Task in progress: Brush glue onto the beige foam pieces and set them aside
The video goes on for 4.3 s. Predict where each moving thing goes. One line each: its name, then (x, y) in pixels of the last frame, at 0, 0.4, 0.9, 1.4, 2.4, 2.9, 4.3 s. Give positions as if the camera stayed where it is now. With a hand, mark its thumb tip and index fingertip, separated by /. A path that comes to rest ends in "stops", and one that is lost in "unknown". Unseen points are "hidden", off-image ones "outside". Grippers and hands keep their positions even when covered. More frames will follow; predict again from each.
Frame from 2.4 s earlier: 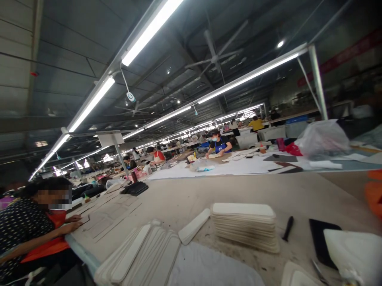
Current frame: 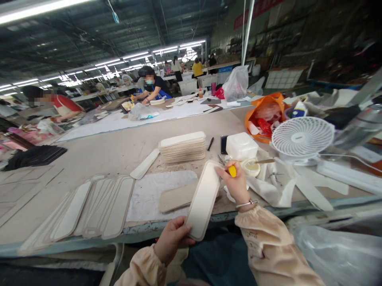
yellow-handled glue brush: (231, 169) (227, 167) (206, 122) (208, 125) (169, 197) (192, 191) (221, 187)
cream foam panel with beige border: (204, 200) (191, 189) (177, 135) (180, 138) stops
left hand: (194, 224)/(195, 224) (168, 203)/(168, 200) (156, 136)/(153, 132) (160, 140)/(159, 135) (166, 215)/(160, 189) (165, 213)/(162, 188) (166, 212)/(162, 189)
right hand: (218, 168)/(227, 167) (214, 166)/(224, 163) (196, 126)/(203, 123) (200, 132)/(204, 129) (164, 193)/(165, 198) (186, 187)/(188, 191) (214, 184)/(215, 188)

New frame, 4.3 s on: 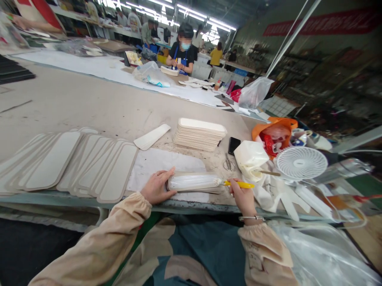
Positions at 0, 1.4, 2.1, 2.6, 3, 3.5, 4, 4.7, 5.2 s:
yellow-handled glue brush: (236, 184) (257, 189) (254, 187) (250, 186) (246, 186) (231, 181) (227, 181) (225, 180) (223, 179)
cream foam strip: (152, 137) (152, 137) (155, 134) (190, 181) (203, 182) (197, 180) (194, 180) stops
left hand: (174, 191)/(175, 169) (160, 160)/(158, 154) (143, 139)/(142, 139) (168, 186)/(166, 190) (184, 180)/(181, 183) (166, 175)/(164, 176) (171, 184)/(168, 177) stops
right hand: (231, 180)/(228, 183) (254, 182)/(250, 181) (253, 181)/(246, 180) (247, 185)/(243, 180) (236, 184)/(243, 182) (223, 178)/(229, 177) (219, 179)/(224, 177) (219, 179)/(221, 175) (219, 178)/(220, 174)

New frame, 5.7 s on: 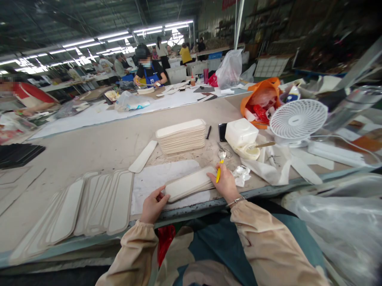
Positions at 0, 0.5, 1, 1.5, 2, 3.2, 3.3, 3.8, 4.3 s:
yellow-handled glue brush: (219, 170) (220, 170) (219, 172) (222, 170) (228, 169) (233, 168) (233, 168) (241, 167) (240, 167)
cream foam strip: (190, 183) (190, 183) (190, 183) (191, 181) (192, 181) (218, 208) (219, 209) (216, 189) (218, 191)
beige rounded backing piece: (190, 186) (190, 186) (190, 186) (191, 183) (193, 183) (222, 211) (223, 212) (219, 192) (221, 193)
beige rounded backing piece: hidden hidden hidden hidden hidden (206, 212) (205, 212) (187, 180) (185, 181)
left hand: (168, 195)/(166, 188) (168, 195)/(165, 187) (168, 195)/(165, 188) (168, 195)/(166, 187) (175, 189)/(173, 175) (214, 239)/(215, 232) (216, 240)/(215, 229) (172, 188)/(171, 190) (208, 205)/(212, 199)
right hand: (210, 172)/(215, 168) (212, 173)/(216, 167) (212, 173)/(215, 170) (213, 172)/(218, 168) (214, 172)/(224, 166) (222, 169)/(229, 167) (222, 169)/(228, 167) (232, 164)/(236, 165) (231, 163)/(236, 165)

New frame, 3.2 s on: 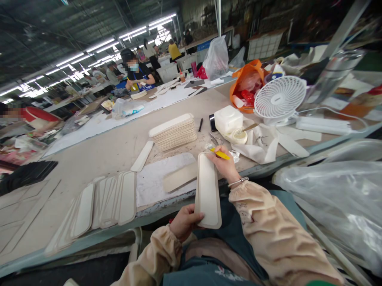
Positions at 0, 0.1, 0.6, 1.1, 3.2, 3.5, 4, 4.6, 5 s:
cream foam strip: (208, 190) (208, 191) (205, 174) (205, 175) (202, 185) (202, 185) (201, 186) stops
beige rounded backing piece: (209, 191) (209, 191) (206, 175) (206, 176) (203, 185) (203, 185) (202, 187) stops
beige rounded backing piece: (198, 195) (198, 195) (182, 171) (178, 171) stops
left hand: (205, 215)/(208, 211) (206, 215)/(208, 209) (167, 179)/(168, 181) (197, 187)/(202, 183) (202, 209)/(203, 201) (202, 210)/(203, 201) (202, 208)/(203, 201) (201, 206)/(204, 201) (200, 205)/(204, 200)
right hand: (209, 155)/(215, 153) (209, 155)/(215, 153) (216, 149)/(221, 150) (214, 149)/(221, 150) unknown

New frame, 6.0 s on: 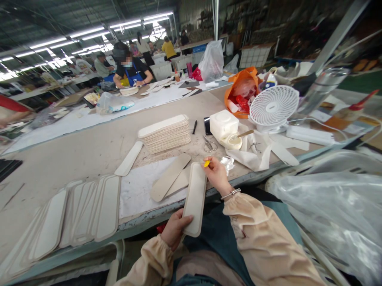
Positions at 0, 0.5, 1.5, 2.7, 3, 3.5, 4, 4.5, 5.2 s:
yellow-handled glue brush: (207, 164) (206, 164) (205, 164) (214, 163) stops
cream foam strip: (195, 199) (195, 201) (196, 201) (196, 197) (197, 195) (200, 192) (199, 195) (195, 197) (162, 117)
beige rounded backing piece: (195, 200) (196, 202) (196, 202) (196, 198) (197, 196) (201, 193) (200, 196) (196, 197) (162, 119)
left hand: (194, 216)/(197, 210) (195, 217)/(198, 212) (196, 216)/(199, 211) (194, 215)/(196, 209) (194, 215)/(196, 209) (198, 221)/(201, 215) (197, 223)/(200, 215) (185, 216)/(190, 208) (143, 117)/(149, 113)
right hand: (204, 166)/(204, 161) (203, 167)/(203, 162) (202, 167)/(202, 162) (204, 165)/(210, 162) (206, 164)/(213, 161) stops

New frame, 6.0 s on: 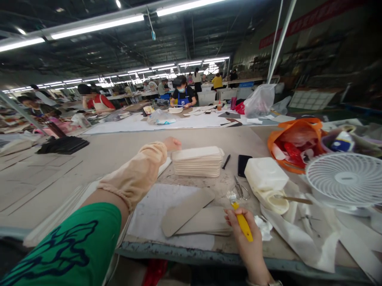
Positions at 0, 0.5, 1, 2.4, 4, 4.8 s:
yellow-handled glue brush: (242, 220) (249, 222) (251, 235) (234, 216) (195, 221) (184, 220)
beige rounded backing piece: (187, 211) (192, 208) (199, 222) (186, 223) stops
left hand: (182, 147)/(182, 144) (184, 232)/(182, 201) (176, 243)/(184, 208) (172, 236)/(171, 202) stops
right hand: (230, 214)/(235, 214) (238, 216)/(241, 216) (239, 228)/(241, 224) (227, 212)/(228, 214) (187, 217)/(189, 219) (182, 214)/(183, 217)

